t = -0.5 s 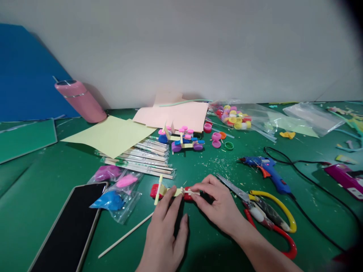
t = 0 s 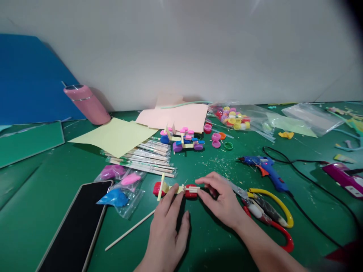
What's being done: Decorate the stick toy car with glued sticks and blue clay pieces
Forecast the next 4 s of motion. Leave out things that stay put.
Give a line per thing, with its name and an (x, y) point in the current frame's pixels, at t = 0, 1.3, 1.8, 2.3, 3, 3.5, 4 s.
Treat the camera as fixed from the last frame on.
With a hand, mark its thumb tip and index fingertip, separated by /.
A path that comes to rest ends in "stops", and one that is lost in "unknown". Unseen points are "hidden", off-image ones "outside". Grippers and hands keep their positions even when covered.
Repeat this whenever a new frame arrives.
red-handled scissors: (259, 213) (259, 213) (259, 213) hidden hidden (252, 205) (246, 189)
yellow-handled cutters: (269, 206) (269, 206) (269, 206) (269, 206) (269, 206) (260, 195) (256, 179)

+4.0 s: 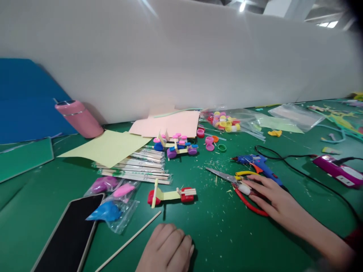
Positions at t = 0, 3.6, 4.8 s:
left hand: (188, 243)/(192, 242) (153, 229)/(158, 235) (181, 223)/(181, 198)
right hand: (253, 196)/(242, 183) (213, 191)/(208, 184) (194, 196)/(188, 192)

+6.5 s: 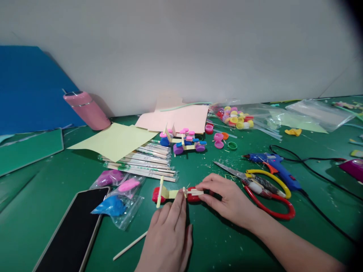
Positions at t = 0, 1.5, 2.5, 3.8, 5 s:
long wooden stick: (135, 242) (135, 242) (163, 221) (200, 239) (214, 248)
left hand: (187, 223)/(188, 197) (187, 225)/(188, 198) (158, 238)/(159, 222) (201, 242)/(200, 252) (213, 218)/(224, 232)
right hand: (202, 196)/(195, 192) (202, 196)/(195, 191) (216, 183)/(206, 176) (204, 226)/(199, 226) (214, 198)/(207, 214)

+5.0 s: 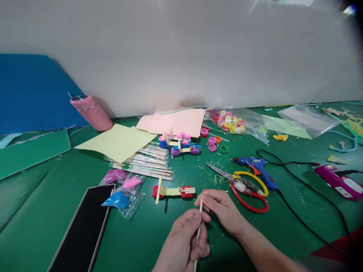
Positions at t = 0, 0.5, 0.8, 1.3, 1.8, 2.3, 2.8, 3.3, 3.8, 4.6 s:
long wooden stick: (199, 233) (197, 237) (191, 215) (151, 227) (169, 213) (171, 213) (146, 228) (146, 233) stops
left hand: (200, 211)/(208, 222) (200, 213)/(207, 224) (194, 217)/(199, 227) (168, 220)/(172, 215) (168, 222)/(174, 216) (170, 223)/(176, 216) (160, 221)/(165, 214) (160, 222)/(164, 215) (163, 223)/(163, 214) (109, 215)/(124, 198)
right hand: (202, 196)/(196, 208) (200, 198)/(197, 212) (202, 194)/(195, 201) (205, 191)/(198, 196) stops

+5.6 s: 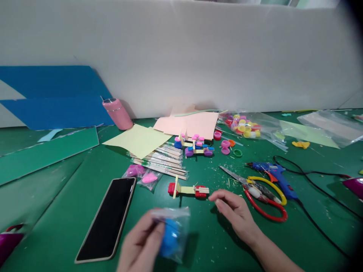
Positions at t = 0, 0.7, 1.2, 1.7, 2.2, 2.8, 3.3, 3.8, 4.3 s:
clear bag of blue clay: hidden (203, 222) (203, 221) (207, 223) (206, 230) (209, 235) (210, 244) (211, 248) (207, 223)
right hand: (217, 201)/(209, 202) (218, 207)/(216, 217) (224, 206)/(216, 204) (220, 215)/(219, 212) (218, 225)/(218, 227) (218, 220)/(215, 227) (228, 240)/(219, 246) (219, 237)/(221, 248) (208, 243)/(207, 249)

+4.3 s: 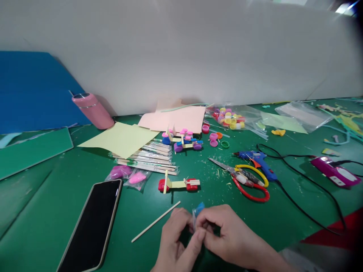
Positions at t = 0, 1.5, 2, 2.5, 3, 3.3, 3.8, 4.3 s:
clear bag of blue clay: (199, 215) (202, 221) (209, 230) (206, 227) (209, 220) (203, 218) stops
left hand: (200, 229)/(197, 239) (206, 244)/(200, 216) (194, 225)/(196, 225) (200, 223)/(197, 218) (208, 228)/(208, 212) (196, 220)/(195, 202) (193, 208)/(193, 221) (198, 213)/(197, 215)
right hand: (200, 233)/(199, 240) (215, 219)/(200, 216) (223, 217)/(212, 225) (215, 221)/(210, 229) (215, 221)/(208, 225) (212, 225)/(202, 214) (212, 222)/(212, 232) (211, 230)/(204, 215)

